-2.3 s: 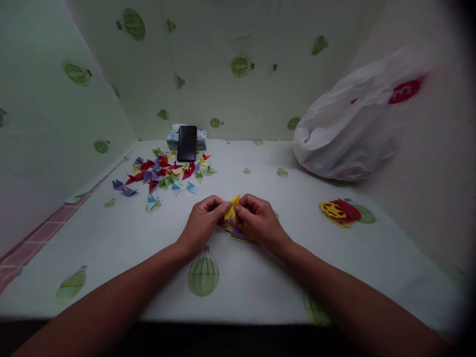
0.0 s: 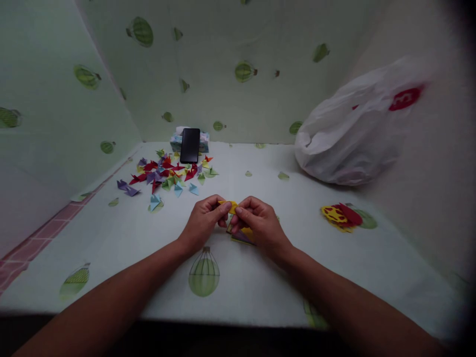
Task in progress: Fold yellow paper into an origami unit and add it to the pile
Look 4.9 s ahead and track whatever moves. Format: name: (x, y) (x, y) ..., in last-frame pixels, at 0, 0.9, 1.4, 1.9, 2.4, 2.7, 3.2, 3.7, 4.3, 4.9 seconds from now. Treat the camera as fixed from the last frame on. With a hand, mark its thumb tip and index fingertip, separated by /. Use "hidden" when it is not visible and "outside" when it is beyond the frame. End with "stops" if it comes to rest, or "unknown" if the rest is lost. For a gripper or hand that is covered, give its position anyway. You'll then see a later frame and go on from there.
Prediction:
left hand: (235, 204)/(229, 214) (234, 205)/(230, 214) (225, 203)/(226, 206) (221, 207)/(226, 211) (235, 205)/(229, 215) (237, 207)/(233, 218) (232, 208)/(229, 215) (235, 208)/(231, 216) (235, 215)/(231, 216) (229, 209)/(224, 203)
right hand: (234, 208)/(240, 214) (231, 210)/(236, 216) (244, 204)/(241, 205) (241, 198)/(243, 209) (239, 199)/(242, 210) (237, 200)/(241, 212) (227, 212)/(235, 215) (238, 202)/(240, 214) (243, 206)/(241, 211) (241, 208)/(235, 212)

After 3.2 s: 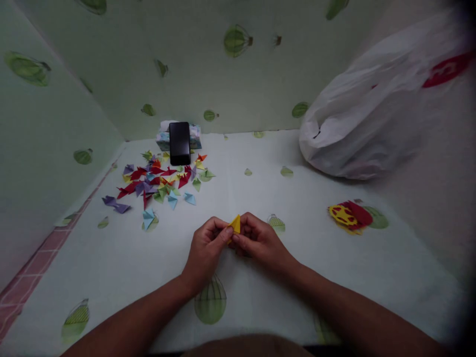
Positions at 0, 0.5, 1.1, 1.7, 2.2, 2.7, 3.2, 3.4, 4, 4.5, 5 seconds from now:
left hand: (234, 228)/(231, 235) (237, 229)/(233, 236) (238, 234)/(233, 235) (231, 228)/(224, 220) (232, 227)/(226, 217) (231, 224)/(228, 219) (230, 223)/(225, 217) (230, 224)/(225, 218) (230, 226)/(228, 221) (229, 224)/(226, 220) (233, 233)/(236, 228)
right hand: (229, 236)/(238, 235) (240, 223)/(244, 234) (246, 225)/(244, 232) (244, 230)/(238, 237) (240, 232)/(233, 236) (240, 234)/(231, 238) (248, 231)/(241, 229) (241, 222)/(239, 223) (237, 224)/(236, 226) (236, 227)/(234, 224) (235, 231)/(239, 226)

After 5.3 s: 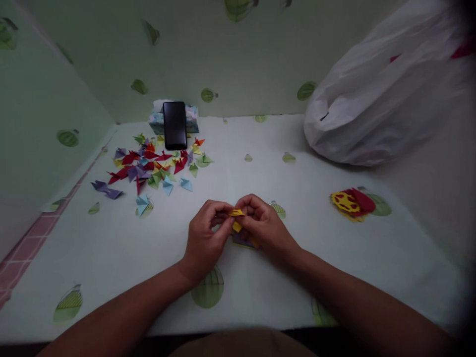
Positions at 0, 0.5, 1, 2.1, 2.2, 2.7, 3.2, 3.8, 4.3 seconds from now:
left hand: (232, 218)/(235, 212) (230, 212)/(224, 205) (229, 209)/(222, 201) (236, 217)/(231, 208) (236, 217)/(231, 208) (234, 215)/(228, 208) (233, 214)/(227, 206) (233, 212)/(228, 205) (234, 212)/(232, 211)

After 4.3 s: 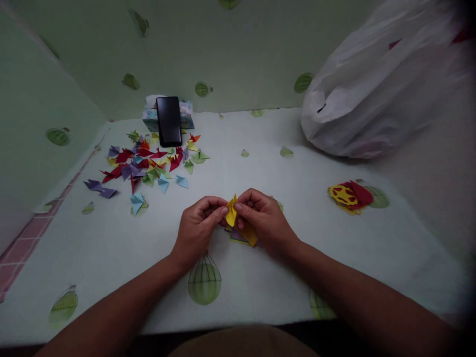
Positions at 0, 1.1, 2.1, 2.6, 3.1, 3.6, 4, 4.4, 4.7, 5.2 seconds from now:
right hand: (232, 205)/(238, 209) (232, 205)/(240, 210) (230, 211)/(236, 216) (229, 213)/(235, 218) (231, 210)/(238, 215) (228, 211)/(235, 216) (229, 213)/(234, 216) (228, 214)/(232, 217) (228, 215)/(233, 218) (234, 204)/(241, 208)

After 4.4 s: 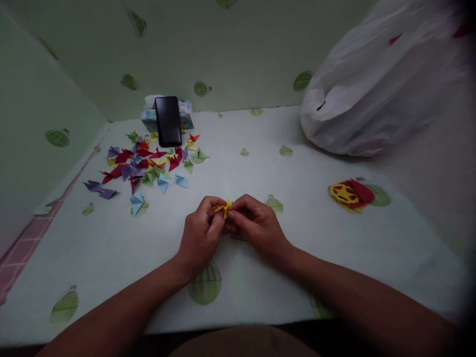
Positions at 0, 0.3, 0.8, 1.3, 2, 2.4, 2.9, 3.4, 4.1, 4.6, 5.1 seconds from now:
left hand: (223, 211)/(225, 209) (225, 213)/(223, 211) (224, 202)/(228, 198) (229, 208)/(231, 206) (227, 206)/(224, 213) (226, 204)/(228, 207) (228, 206)/(226, 207) (229, 206)/(226, 212) (230, 208)/(226, 213) (231, 208)/(227, 215) (232, 209)/(230, 212)
right hand: (227, 214)/(231, 217) (227, 214)/(232, 218) (233, 204)/(240, 207) (232, 204)/(241, 210) (228, 210)/(237, 213) stops

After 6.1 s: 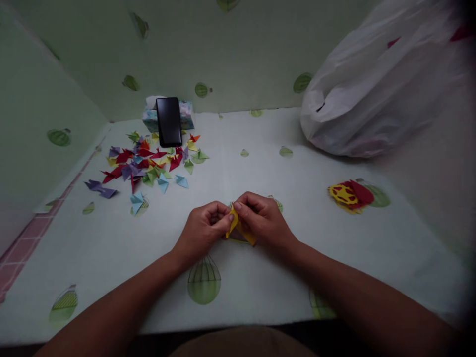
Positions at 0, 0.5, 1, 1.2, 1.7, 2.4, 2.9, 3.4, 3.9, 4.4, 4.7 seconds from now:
folded yellow origami paper: (233, 220) (231, 203) (227, 208) (230, 214) (227, 215) (225, 217) (225, 217) (226, 219) (226, 219) (227, 220) (229, 224)
left hand: (237, 216)/(232, 222) (234, 212)/(221, 199) (229, 207)/(221, 208) (233, 211)/(225, 210) (230, 207)/(227, 209) (229, 206)/(226, 213) (229, 206)/(225, 212) (231, 208)/(226, 214) (230, 209)/(227, 214) (232, 211)/(228, 216) (235, 216)/(230, 220)
right hand: (234, 204)/(238, 216) (236, 197)/(246, 206) (233, 203)/(237, 207) (231, 205)/(236, 208) (230, 205)/(233, 212) (227, 210)/(234, 214) (229, 206)/(234, 214) (229, 208)/(234, 214) (230, 204)/(234, 213) (231, 203)/(234, 215) (229, 207)/(236, 220)

